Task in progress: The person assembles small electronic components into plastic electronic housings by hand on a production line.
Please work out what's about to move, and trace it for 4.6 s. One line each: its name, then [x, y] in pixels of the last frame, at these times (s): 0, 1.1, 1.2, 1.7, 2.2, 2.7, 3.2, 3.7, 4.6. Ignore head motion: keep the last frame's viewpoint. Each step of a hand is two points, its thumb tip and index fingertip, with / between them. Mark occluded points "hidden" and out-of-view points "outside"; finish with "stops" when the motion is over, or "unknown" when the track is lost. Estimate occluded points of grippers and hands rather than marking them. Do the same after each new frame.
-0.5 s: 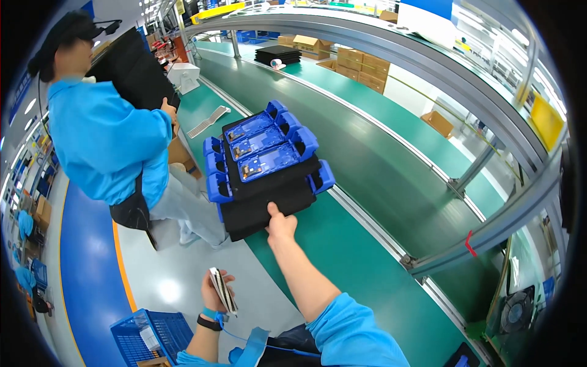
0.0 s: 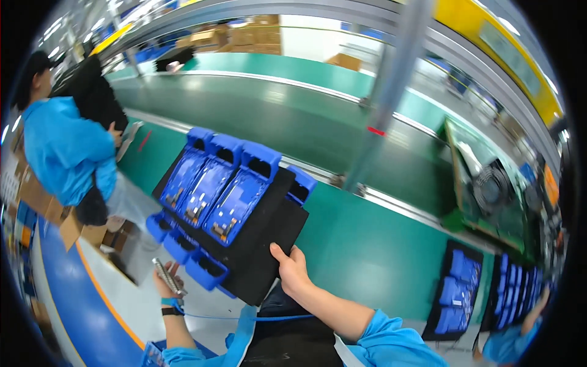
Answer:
stack of black foam trays with blue housings: [229, 211] [218, 193] stops
black foam tray with three blue housings: [456, 292] [456, 292] [456, 292] [369, 288] [386, 288] [351, 255] stops
sheets of silver adhesive pads: [167, 276] [148, 179] [147, 165] [143, 161] [138, 175] [167, 173] [172, 175] [168, 170] [134, 175]
left hand: [153, 265]/[167, 262] [155, 150]/[169, 159] [149, 141]/[163, 149] [143, 129]/[155, 141] [139, 135]/[150, 151] [164, 155]/[174, 158] [172, 176]/[188, 158] [170, 176]/[182, 155] [121, 163]/[132, 155]
right hand: [274, 241]/[274, 239] [291, 252]/[298, 252] [296, 271]/[310, 271] [331, 337]/[337, 337] [355, 337]/[358, 340] [219, 213]/[238, 191] [194, 173]/[192, 155] [184, 172]/[177, 159] [179, 165]/[176, 159]

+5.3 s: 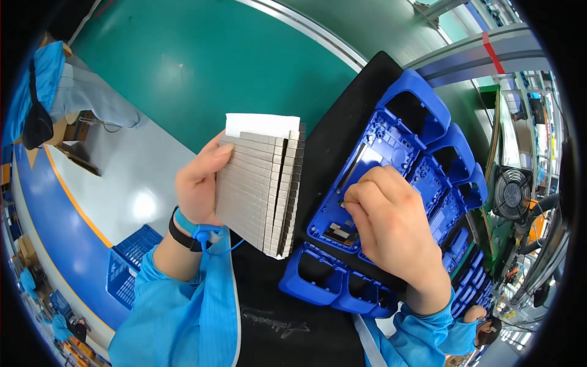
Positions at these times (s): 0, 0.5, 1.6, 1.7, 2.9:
sheets of silver adhesive pads: [260, 185] [266, 195] [268, 199] [269, 200] [292, 200]
left hand: [218, 150]/[255, 122] [220, 161]/[262, 129] [214, 163]/[258, 124] [214, 163]/[258, 124] [258, 180]/[276, 135]
right hand: [356, 206]/[356, 203] [358, 208]/[358, 203] [367, 228]/[367, 223] [368, 228]/[367, 223] [384, 229]/[393, 218]

